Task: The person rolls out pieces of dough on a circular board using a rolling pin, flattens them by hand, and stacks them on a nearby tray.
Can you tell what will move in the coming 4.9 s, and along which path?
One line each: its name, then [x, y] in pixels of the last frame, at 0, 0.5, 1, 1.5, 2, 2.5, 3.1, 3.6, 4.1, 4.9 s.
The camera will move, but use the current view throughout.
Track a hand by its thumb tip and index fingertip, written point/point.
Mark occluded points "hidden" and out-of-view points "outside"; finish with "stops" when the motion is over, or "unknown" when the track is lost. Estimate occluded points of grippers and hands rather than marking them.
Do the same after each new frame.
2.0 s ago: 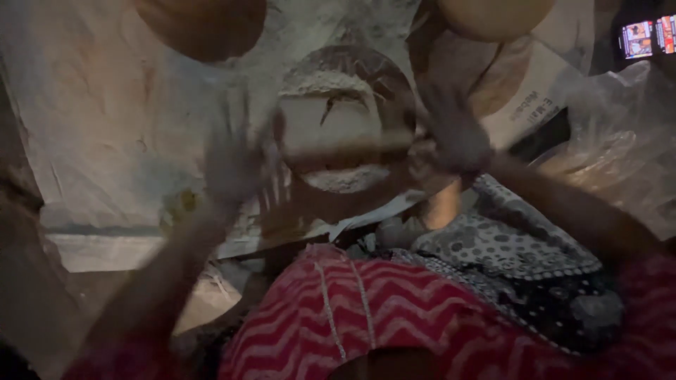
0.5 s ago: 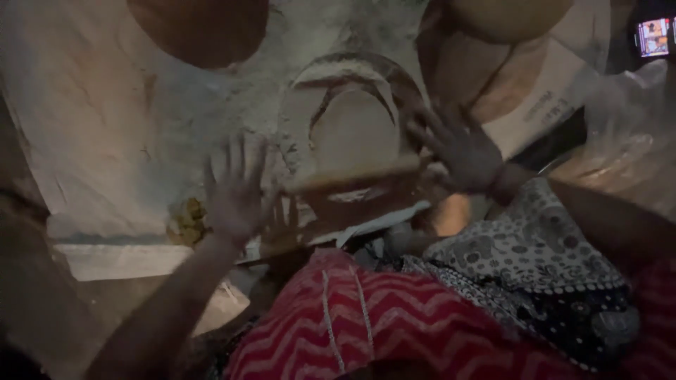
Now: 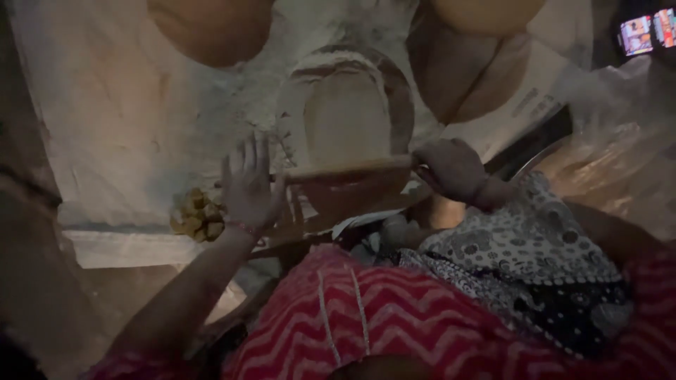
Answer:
wooden rolling pin: [346, 169] [344, 209] [345, 220] [348, 214] [336, 65] [332, 65] [341, 185] [353, 193] [339, 59] [344, 164]
piece of dough: [346, 119] [350, 114] [349, 161] [342, 126] [331, 121] [331, 121] [334, 103] [337, 109] [340, 95] [340, 95]
left hand: [289, 176]/[266, 134] [342, 85]/[338, 71] [289, 186]/[313, 148] [356, 162]/[376, 129] [251, 18]/outside [246, 11]/outside [353, 133]/[379, 87] [363, 118]/[341, 71] unknown
right hand: [420, 172]/[418, 158] [399, 203]/[397, 195] [396, 213]/[393, 204] [405, 205]/[400, 196] [430, 45]/outside [416, 71]/[428, 3] [408, 177]/[400, 162] [409, 183]/[396, 166] [440, 46]/outside [427, 179]/[412, 142]

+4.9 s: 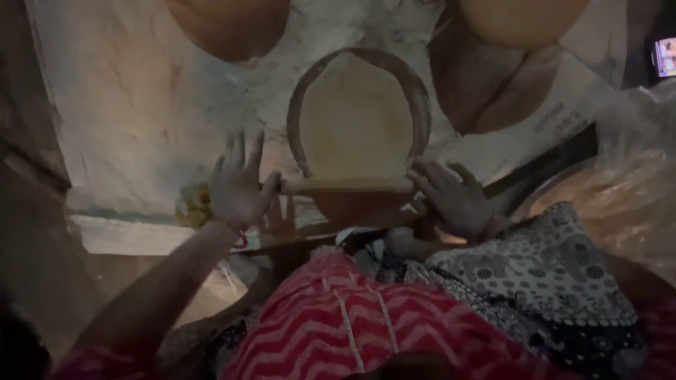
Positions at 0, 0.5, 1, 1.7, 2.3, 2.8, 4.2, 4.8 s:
wooden rolling pin: [346, 186] [355, 208] [340, 85] [348, 171] [358, 197] [344, 120] [342, 117] [340, 204]
piece of dough: [355, 121] [347, 123] [348, 113] [348, 113] [356, 138] [345, 130] [345, 130] [349, 122]
left hand: [282, 165]/[262, 117] [388, 140]/[376, 95] [263, 26]/outside [286, 153]/[265, 110] [375, 149]/[362, 103] [255, 103]/[239, 52] [260, 64]/[227, 12] [295, 113]/[285, 77]
right hand: [427, 204]/[414, 167] [415, 196]/[404, 180] [427, 72]/[433, 19] [424, 185]/[415, 158] [423, 197]/[418, 185] [419, 121]/[422, 72] [421, 112]/[433, 101] [401, 207]/[402, 193]

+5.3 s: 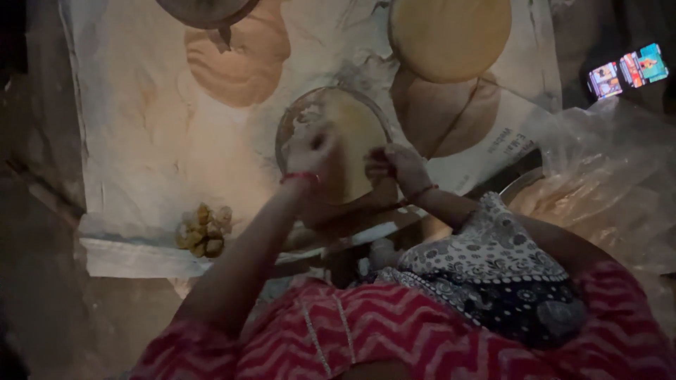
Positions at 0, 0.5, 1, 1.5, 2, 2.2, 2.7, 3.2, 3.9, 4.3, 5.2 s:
piece of dough: [346, 146] [319, 136] [412, 63] outside [435, 3] [435, 3] [432, 18] stops
left hand: [331, 134]/[330, 120] [319, 121]/[318, 109] [339, 124]/[326, 94] [333, 146]/[328, 111] [333, 144]/[328, 109] [332, 145]/[327, 111] [331, 148]/[325, 114] [329, 148]/[324, 114] [329, 151]/[325, 118] [328, 148]/[323, 114] [208, 194]/[201, 183]
right hand: [390, 150]/[376, 153] [346, 149]/[335, 114] [373, 73]/[371, 38] [422, 15]/outside [405, 55]/[412, 12] [406, 20]/outside [407, 61]/[425, 16] [408, 61]/[411, 46] [389, 62]/[391, 26] outside [362, 131]/[319, 103]

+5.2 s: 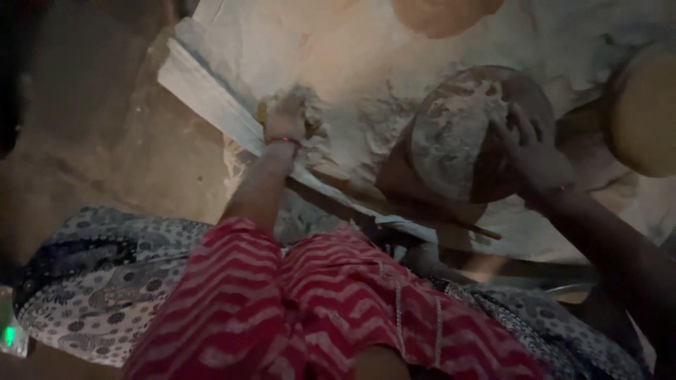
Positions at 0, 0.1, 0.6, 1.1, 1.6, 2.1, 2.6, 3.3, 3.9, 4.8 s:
wooden rolling pin: [410, 208] [410, 208] [410, 208] [410, 208] [410, 208] [410, 208] [410, 208] [410, 208] [354, 230] [474, 165]
piece of dough: hidden [294, 105] hidden hidden hidden hidden [387, 81] hidden hidden [535, 152]
left hand: [302, 110]/[302, 95] [299, 102]/[298, 94] [434, 143]/[439, 129] [469, 125]/[497, 80] [380, 189]/[404, 84] [404, 122]/[441, 139] [339, 48]/[354, 58] [364, 125]/[368, 98] [385, 166]/[412, 138] [440, 117]/[467, 77]
right hand: [505, 167]/[495, 118] [502, 169]/[493, 119] [410, 174]/[411, 107] [499, 198]/[608, 104] [393, 173]/[435, 107] [400, 159]/[399, 140] [522, 188]/[528, 175] [475, 233]/[471, 228] [404, 248]/[410, 239] [525, 213]/[546, 179]

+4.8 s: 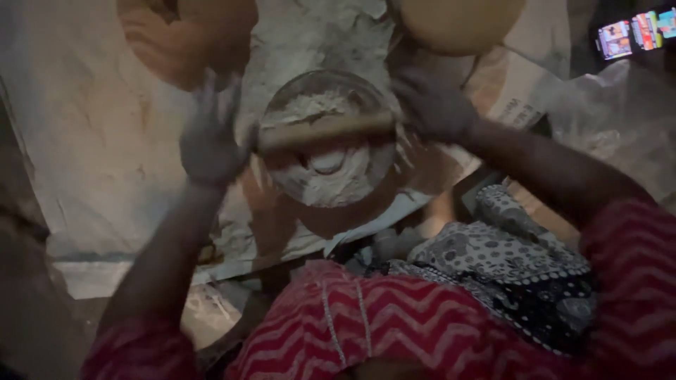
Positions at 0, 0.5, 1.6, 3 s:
wooden rolling pin: [325, 130] [243, 45] [271, 135] [313, 161]
left hand: [255, 126]/[234, 83] [245, 111]/[224, 68] [262, 175]/[245, 134] [268, 186]/[246, 147]
right hand: [407, 122]/[394, 83] [416, 109]/[415, 90] [419, 147]/[419, 137] [407, 152]/[411, 143]

